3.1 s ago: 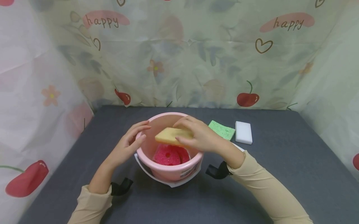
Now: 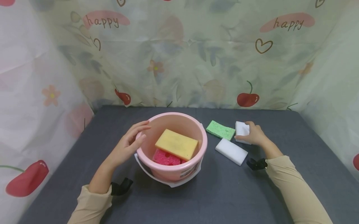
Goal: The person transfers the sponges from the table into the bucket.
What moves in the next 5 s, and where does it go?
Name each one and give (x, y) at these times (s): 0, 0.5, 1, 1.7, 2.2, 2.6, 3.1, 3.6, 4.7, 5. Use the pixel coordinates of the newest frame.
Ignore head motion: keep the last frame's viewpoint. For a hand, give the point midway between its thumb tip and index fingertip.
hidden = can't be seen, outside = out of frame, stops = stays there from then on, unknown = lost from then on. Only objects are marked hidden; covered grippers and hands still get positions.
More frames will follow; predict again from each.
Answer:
white sponge: (243, 133) (243, 132) (244, 130) (244, 123) (243, 120) (241, 116) (239, 114) (236, 113) (224, 110) (221, 109)
right hand: (239, 129) (240, 131) (242, 130) (243, 125) (241, 123) (240, 120) (237, 117) (234, 116) (225, 116) (223, 116)

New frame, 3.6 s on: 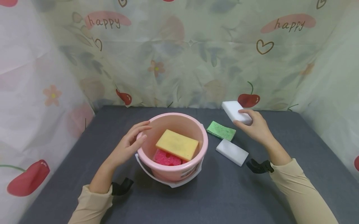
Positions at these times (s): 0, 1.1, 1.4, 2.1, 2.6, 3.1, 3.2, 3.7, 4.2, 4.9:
white sponge: (237, 113) (225, 110) (223, 110) (215, 111) (207, 116) (199, 121) (197, 122) (188, 127) (182, 129) (180, 131)
right hand: (235, 116) (226, 117) (224, 117) (218, 119) (213, 123) (205, 128) (203, 128) (195, 133) (190, 135) (187, 135)

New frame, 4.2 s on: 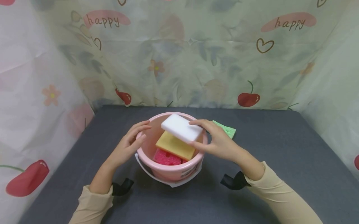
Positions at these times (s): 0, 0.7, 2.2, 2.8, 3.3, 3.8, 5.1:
white sponge: (182, 128) (180, 130) (181, 138) stops
white sponge: (233, 155) (233, 155) (233, 155) (233, 155) (233, 155) (232, 151) (229, 142)
right hand: (190, 134) (187, 135) (209, 130) (222, 136) (228, 144) (231, 150) (229, 143)

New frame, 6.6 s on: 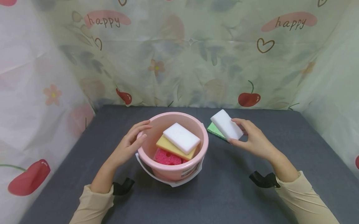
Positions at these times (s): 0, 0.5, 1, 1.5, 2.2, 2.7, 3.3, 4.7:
white sponge: (227, 126) (227, 122) (224, 120) (222, 117) (214, 117) (208, 119) (198, 124) (177, 139)
right hand: (229, 131) (229, 128) (228, 126) (226, 124) (220, 125) (215, 127) (205, 132) (185, 145)

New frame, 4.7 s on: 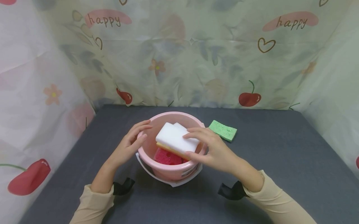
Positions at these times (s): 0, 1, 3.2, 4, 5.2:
white sponge: (177, 139) (170, 145) (170, 153) stops
right hand: (185, 145) (179, 150) (213, 124) (225, 125) (227, 132)

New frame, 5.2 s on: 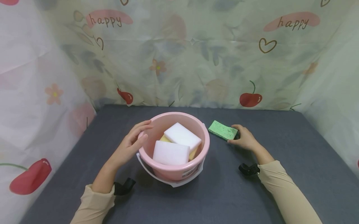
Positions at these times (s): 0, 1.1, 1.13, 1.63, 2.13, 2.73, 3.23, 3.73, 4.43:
green sponge: (223, 131) (223, 128) (223, 128) (222, 127) (222, 125) (221, 121) (221, 119) (219, 118) (217, 116)
right hand: (228, 132) (230, 129) (230, 129) (230, 129) (230, 127) (230, 124) (230, 123) (228, 123) (227, 122)

